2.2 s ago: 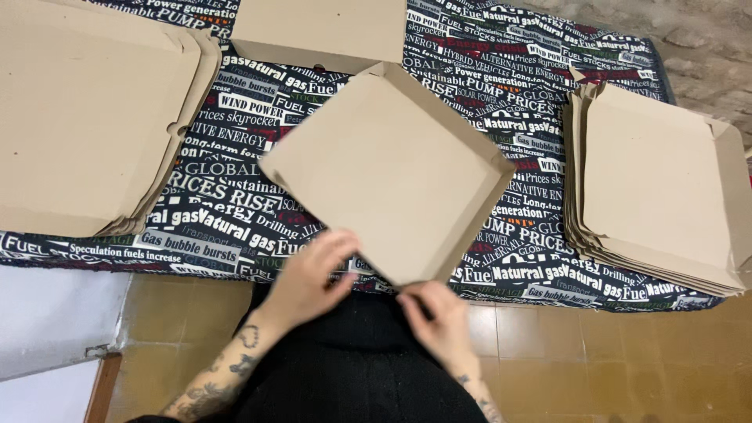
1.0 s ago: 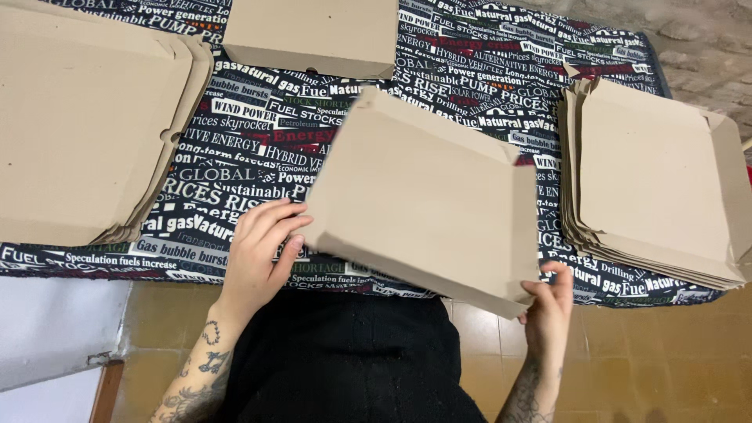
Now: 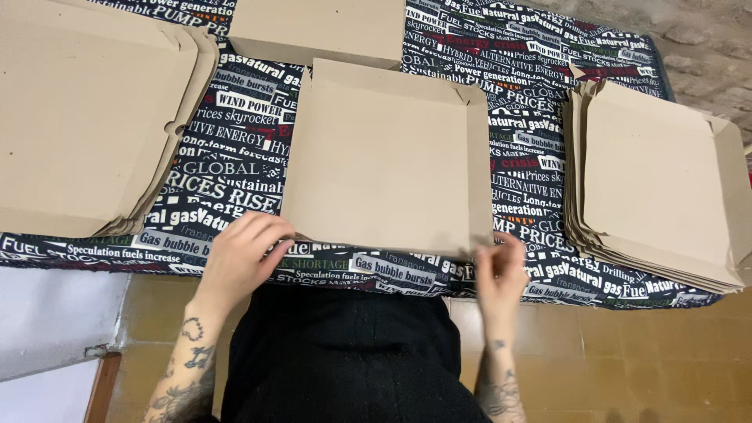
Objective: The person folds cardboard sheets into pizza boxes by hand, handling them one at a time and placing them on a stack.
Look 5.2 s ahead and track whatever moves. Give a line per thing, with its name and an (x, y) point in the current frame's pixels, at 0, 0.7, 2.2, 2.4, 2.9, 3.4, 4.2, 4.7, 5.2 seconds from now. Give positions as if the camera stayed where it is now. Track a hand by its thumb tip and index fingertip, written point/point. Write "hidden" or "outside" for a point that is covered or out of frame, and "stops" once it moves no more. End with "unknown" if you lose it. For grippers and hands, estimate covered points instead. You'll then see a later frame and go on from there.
plain cardboard pizza box base: (388, 159) (382, 158) (445, 168) (635, 156) (673, 176) (651, 175) stops
cardboard pizza box lid with holes: (320, 24) (320, 24) (320, 24) (320, 24) (320, 24) (320, 24) (320, 24) (371, 44) (405, 174)
left hand: (294, 242)/(295, 236) (292, 246)/(292, 246) (273, 238)/(273, 196) (283, 236)/(291, 204) (290, 234)/(300, 213) (294, 235)/(297, 213) (297, 245)/(303, 229) (288, 233)/(278, 202) (309, 216)/(294, 172)
right hand: (478, 248)/(489, 235) (457, 196)/(458, 184) (514, 260)/(527, 239) (628, 267)/(649, 257) (661, 237)/(709, 258) (428, 173)/(450, 131) (334, 21)/(341, 59) (435, 81)/(444, 76) (491, 244)/(497, 224)

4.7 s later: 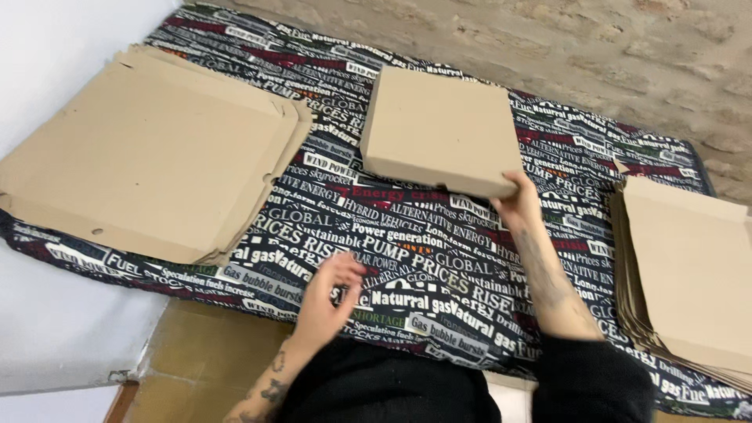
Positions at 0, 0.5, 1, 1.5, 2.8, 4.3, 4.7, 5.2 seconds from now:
cardboard pizza box lid with holes: (443, 129) (463, 243) (461, 227) (475, 196) (483, 241) (508, 303) (487, 249) (500, 254)
left hand: (357, 284)/(352, 255) (382, 272)/(370, 230) (385, 266)/(381, 231) (393, 232)/(398, 196) (411, 285)/(422, 282) (375, 277)/(346, 252) (399, 303)/(401, 304) (450, 348)/(439, 338)
right hand: (500, 167)/(506, 162) (548, 323)/(552, 303) (562, 316)/(569, 288) (599, 296)/(635, 264) (518, 313)/(550, 309) outside/(643, 395) (513, 330)/(570, 344) (482, 331)/(475, 325)

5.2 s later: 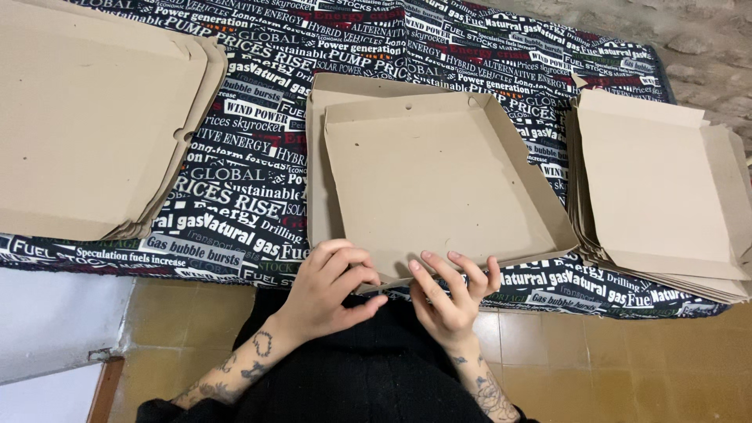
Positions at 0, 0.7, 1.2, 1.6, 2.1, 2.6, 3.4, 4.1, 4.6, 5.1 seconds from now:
cardboard pizza box lid with holes: (441, 188) (446, 198) (482, 252) (432, 190) (438, 200) (464, 196) (467, 179) (419, 203) (419, 177) (436, 187)
left hand: (385, 291)/(372, 283) (390, 309)/(374, 304) (311, 230)/(310, 222) (302, 239)/(303, 241) (351, 269)/(353, 271) (380, 279)/(378, 268) (386, 294)/(379, 294) (289, 213)/(293, 211) (337, 250)/(341, 253) (372, 294)/(376, 293)
right hand: (421, 269)/(411, 264) (456, 283)/(437, 294) (602, 355)/(590, 360) (532, 291)/(628, 325) (459, 284)/(453, 284) (474, 269)/(462, 261) (487, 270)/(483, 259) (515, 271)/(506, 242) (528, 304)/(483, 266) (451, 276)/(436, 257)

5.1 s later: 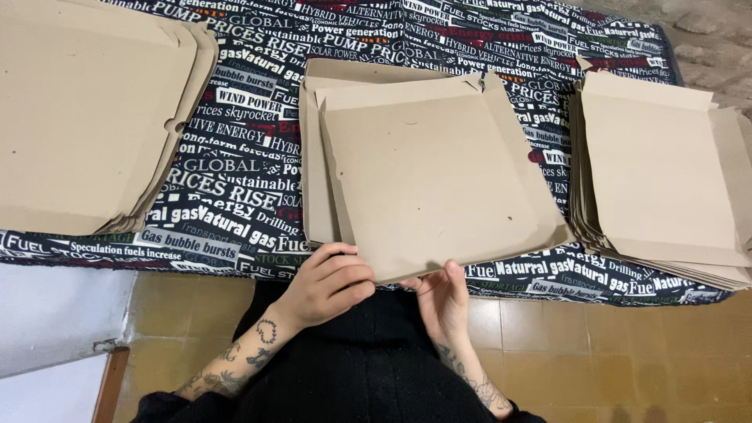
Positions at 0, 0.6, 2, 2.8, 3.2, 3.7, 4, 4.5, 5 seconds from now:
cardboard pizza box lid with holes: (435, 176) (440, 170) (451, 134) (489, 128) (163, 45) outside (14, 108) (18, 106) (21, 106)
left hand: (370, 287)/(374, 286) (377, 276)/(372, 276) (353, 306)/(337, 312) (364, 253)/(381, 261) outside outside outside outside outside
right hand: (451, 266)/(436, 247) (445, 265)/(443, 252) (445, 256)/(471, 254) (382, 267)/(375, 258) (412, 256)/(450, 214) (432, 246)/(456, 215) (433, 242)/(447, 217) (433, 243)/(446, 222) (432, 243)/(445, 225)

